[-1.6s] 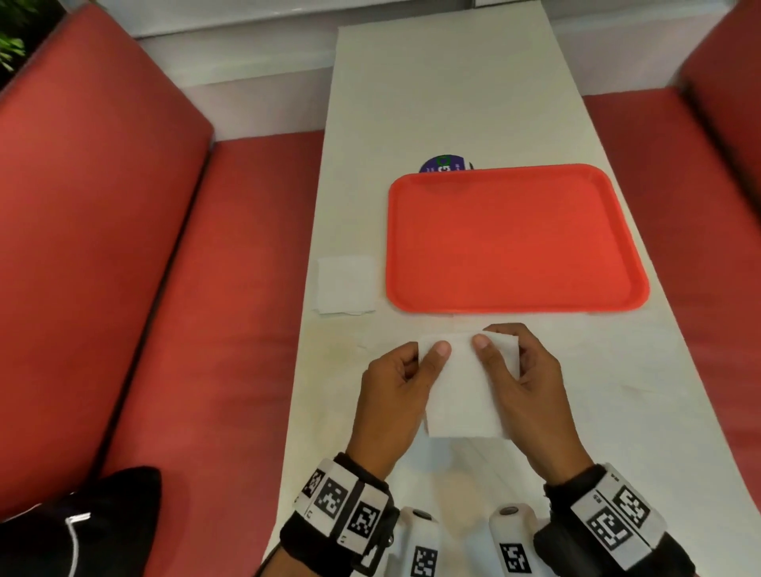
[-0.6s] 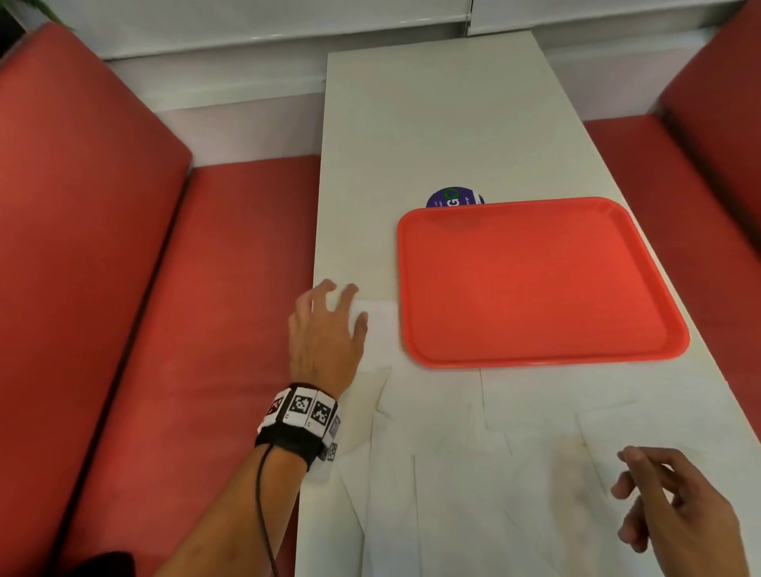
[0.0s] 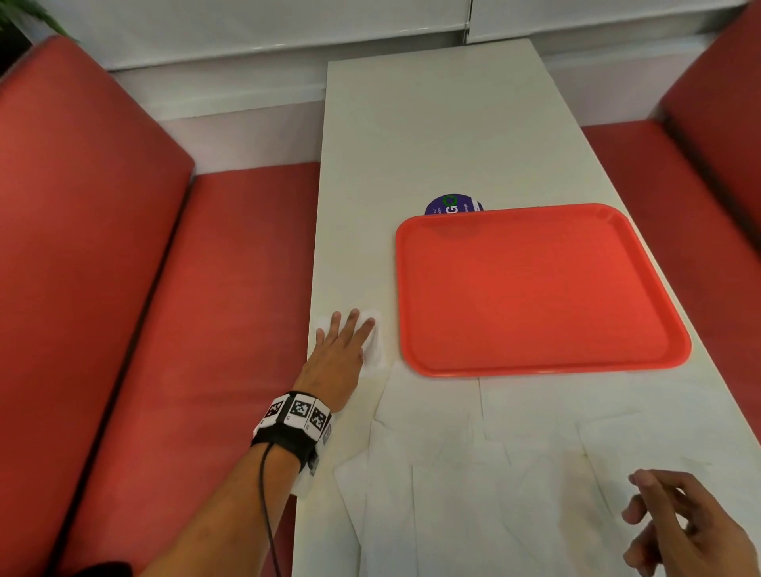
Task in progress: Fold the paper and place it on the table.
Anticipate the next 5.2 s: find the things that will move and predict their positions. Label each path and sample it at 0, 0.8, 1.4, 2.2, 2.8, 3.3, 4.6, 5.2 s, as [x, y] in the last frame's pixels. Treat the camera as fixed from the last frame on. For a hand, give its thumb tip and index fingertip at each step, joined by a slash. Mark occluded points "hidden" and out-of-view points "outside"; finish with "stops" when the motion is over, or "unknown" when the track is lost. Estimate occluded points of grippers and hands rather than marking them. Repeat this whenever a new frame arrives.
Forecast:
white paper napkin: hidden [546, 514] [634, 518] outside outside outside [356, 352] [358, 356]
white paper napkin: hidden hidden hidden hidden hidden hidden [731, 536] outside
left hand: [352, 350]/[366, 315] [368, 376]/[378, 332] [632, 531]/[613, 495] outside outside [674, 568]/outside [341, 343]/[313, 346] [427, 464]/[415, 465]
right hand: [635, 474]/[627, 493] [575, 541]/[575, 497] [688, 508]/[690, 458] outside outside outside [698, 478]/[719, 475] outside

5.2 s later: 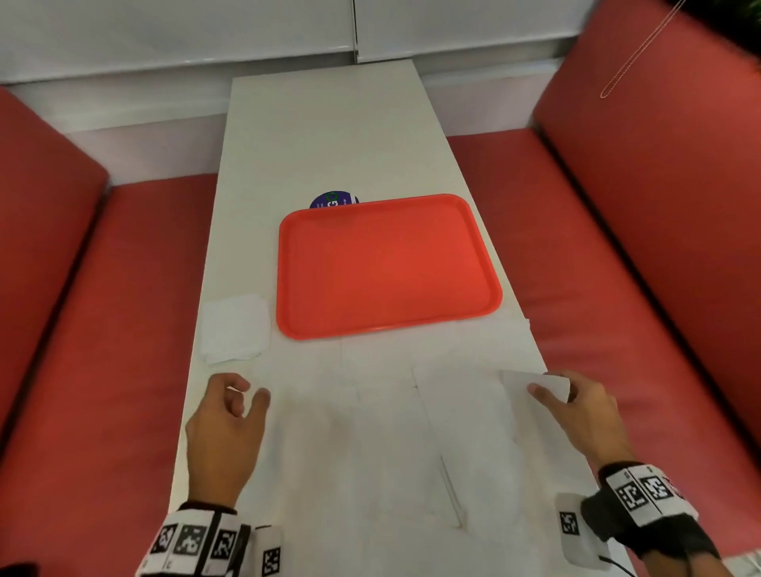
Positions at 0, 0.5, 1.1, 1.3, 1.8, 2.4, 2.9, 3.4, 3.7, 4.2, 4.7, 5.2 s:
white paper napkin: [537, 422] [544, 432] [450, 388] [444, 416] [455, 415] [460, 459] [422, 428] [308, 442] [268, 432] [230, 358] [223, 320] [224, 331]
left hand: [263, 393]/[250, 393] [527, 438]/[504, 400] [474, 409]/[459, 392] [420, 393]/[431, 369] [405, 408]/[411, 391] [389, 402]/[399, 413] [380, 388]/[386, 398] [311, 386]/[316, 395] [267, 380]/[267, 398] [218, 326]/[219, 342] [204, 316]/[196, 315] [212, 321]/[215, 302]
right hand: [533, 387]/[540, 383] [538, 346]/[535, 336] [446, 433]/[442, 425] [460, 423]/[478, 398] [489, 394]/[479, 386] [479, 408]/[475, 410] [441, 396]/[446, 357] [311, 395]/[312, 392] [279, 389]/[278, 397] [247, 345]/[249, 334] [240, 310]/[252, 298] [236, 348]/[244, 328]

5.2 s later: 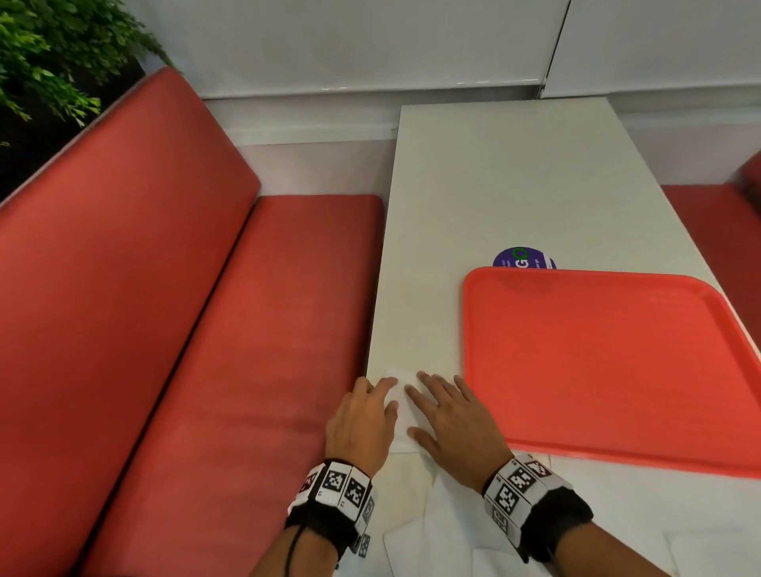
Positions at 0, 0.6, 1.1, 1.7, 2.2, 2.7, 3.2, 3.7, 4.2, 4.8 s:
left hand: [395, 396]/[397, 370] [499, 566]/[505, 538] outside outside outside outside outside outside outside outside
right hand: [416, 435]/[419, 405] [561, 484]/[555, 453] outside outside outside outside outside outside outside outside

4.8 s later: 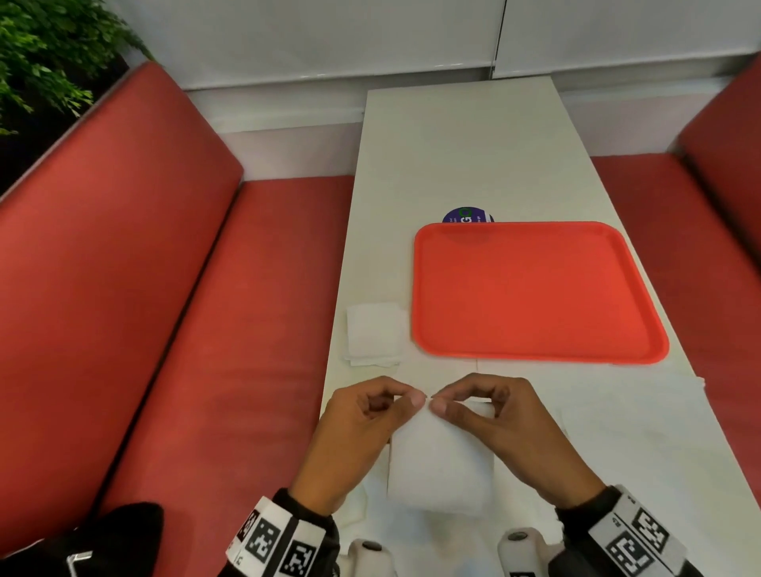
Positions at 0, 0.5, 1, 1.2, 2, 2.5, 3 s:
white paper napkin: [440, 458] [380, 367] [375, 328] [372, 326] [387, 334] stops
white paper napkin: hidden hidden hidden hidden [469, 487] [515, 452] [557, 483]
left hand: [420, 396]/[423, 399] [358, 325]/[364, 331] [367, 319]/[346, 318] [354, 315]/[338, 319] [448, 438]/[424, 418] [498, 441]/[486, 444] [527, 460]/[524, 466]
right hand: [437, 403]/[437, 406] [389, 350]/[391, 338] [387, 319]/[399, 309] [382, 316]/[410, 295] [624, 486]/[652, 472] [571, 509]/[585, 449] [637, 491]/[615, 492]

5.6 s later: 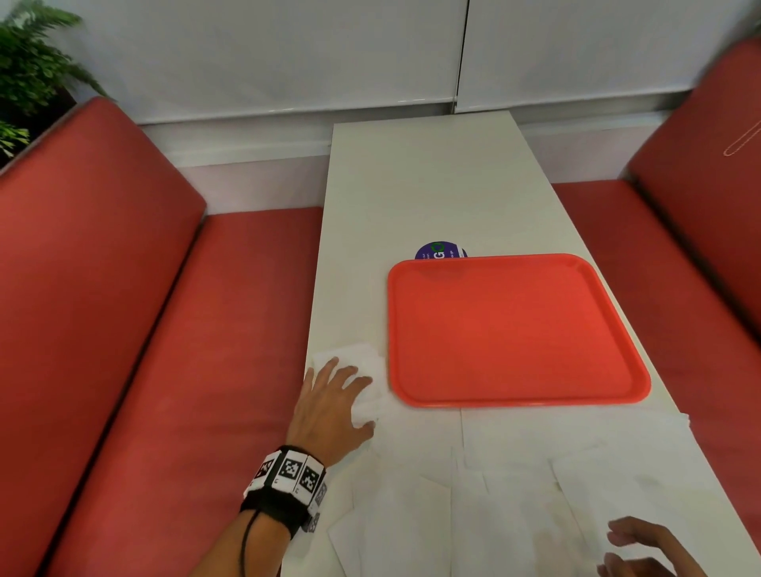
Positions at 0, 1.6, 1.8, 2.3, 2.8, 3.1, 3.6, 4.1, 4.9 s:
white paper napkin: [357, 369] [354, 377] [358, 371] [355, 388] stops
white paper napkin: hidden hidden hidden [635, 548] [695, 522] outside outside outside outside
left hand: [370, 431]/[367, 389] [380, 402]/[368, 377] [378, 404]/[368, 381] [588, 558]/[569, 546] [653, 549]/[621, 525] [686, 525]/[675, 507] [693, 564]/[665, 531] [693, 559]/[705, 553] [613, 541]/[612, 550]

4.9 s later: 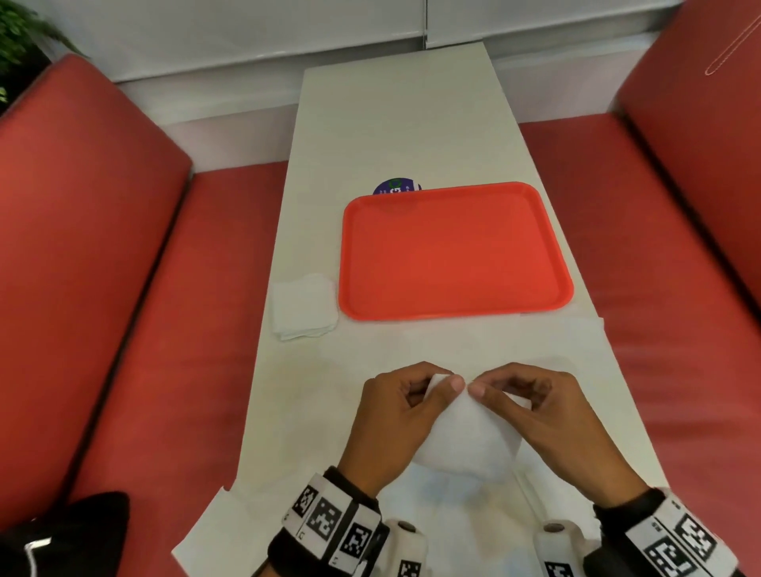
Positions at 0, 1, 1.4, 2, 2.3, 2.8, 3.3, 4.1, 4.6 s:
white paper napkin: [471, 431] [296, 294] [299, 301] stops
white paper napkin: hidden hidden hidden [491, 427] [487, 433] [501, 426] [488, 421] [521, 361] [511, 375]
left hand: [458, 380]/[461, 390] [280, 294]/[280, 311] [283, 297]/[259, 298] [407, 402]/[404, 387] [453, 414]/[452, 399] [488, 406]/[478, 381] [448, 389]/[445, 380] [494, 371]/[482, 362] [473, 369]/[467, 353]
right hand: [478, 391]/[472, 394] [392, 337]/[394, 330] [445, 413]/[453, 399] [487, 422]/[501, 393] [510, 421]/[515, 388] [506, 387]/[505, 377] [536, 397]/[522, 380] [513, 375]/[513, 343] [539, 366]/[524, 360]

